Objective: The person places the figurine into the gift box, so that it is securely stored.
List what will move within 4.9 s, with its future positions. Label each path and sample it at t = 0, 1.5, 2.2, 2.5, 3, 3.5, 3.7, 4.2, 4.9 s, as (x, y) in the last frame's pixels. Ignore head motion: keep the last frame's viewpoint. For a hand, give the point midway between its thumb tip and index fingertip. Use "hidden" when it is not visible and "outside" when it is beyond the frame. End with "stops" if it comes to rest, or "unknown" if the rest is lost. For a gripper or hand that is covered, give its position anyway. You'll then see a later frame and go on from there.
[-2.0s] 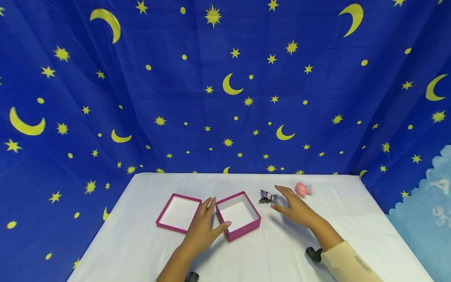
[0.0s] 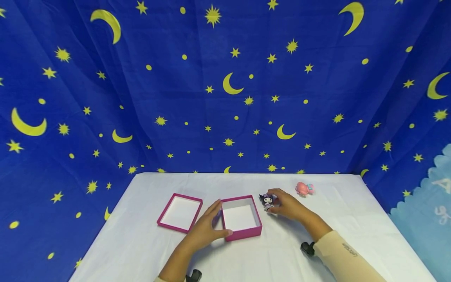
black and purple figurine: (268, 202) (261, 204) (248, 214) (245, 219) (238, 222) stops
right hand: (266, 202) (258, 204) (246, 213) (242, 220) (236, 223) (235, 225) (235, 226) (233, 224) (242, 207)

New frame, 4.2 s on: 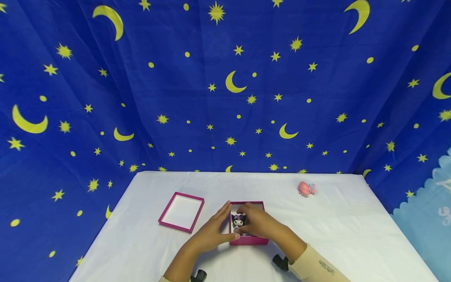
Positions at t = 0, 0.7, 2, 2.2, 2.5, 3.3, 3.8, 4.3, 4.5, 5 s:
pink and white figurine: (306, 189) (306, 189) (306, 189) (306, 189) (306, 189) (306, 188) (305, 188) (303, 192) (302, 195) (301, 197)
right hand: (235, 223) (244, 207) (281, 186) (285, 185) (292, 182) (304, 183) (302, 186) (297, 193) stops

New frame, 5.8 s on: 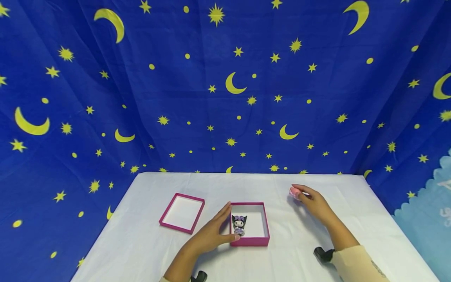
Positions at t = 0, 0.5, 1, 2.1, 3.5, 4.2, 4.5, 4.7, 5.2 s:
pink and white figurine: (296, 193) (295, 194) (294, 193) (275, 202) (256, 222) stops
right hand: (293, 189) (290, 190) (289, 194) (272, 205) (252, 223) (251, 224) (252, 225) (252, 224) (257, 218)

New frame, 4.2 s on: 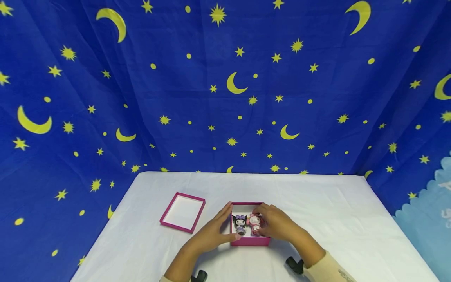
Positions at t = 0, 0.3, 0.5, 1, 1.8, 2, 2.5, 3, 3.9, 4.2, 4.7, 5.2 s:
magenta gift box lid: (183, 212) (183, 212) (183, 212) (183, 212) (183, 212) (183, 212) (183, 211) (182, 211) (192, 200) (197, 203) (203, 201) (215, 200)
left hand: (234, 220) (235, 220) (234, 220) (227, 211) (202, 205) (199, 206) (194, 213) (195, 218) (189, 202) (189, 197) (195, 193) (197, 189)
right hand: (252, 224) (253, 225) (252, 224) (258, 218) (261, 218) (262, 219) (261, 218) (261, 218) (261, 218) (261, 218) (261, 218) (257, 219)

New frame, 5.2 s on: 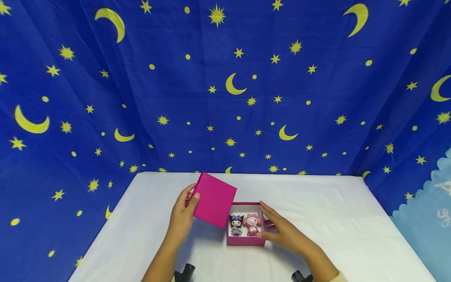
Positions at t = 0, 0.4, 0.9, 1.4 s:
magenta gift box lid: (214, 201) (223, 205) (231, 212) (239, 215)
left hand: (196, 189) (203, 194) (211, 202) (224, 211)

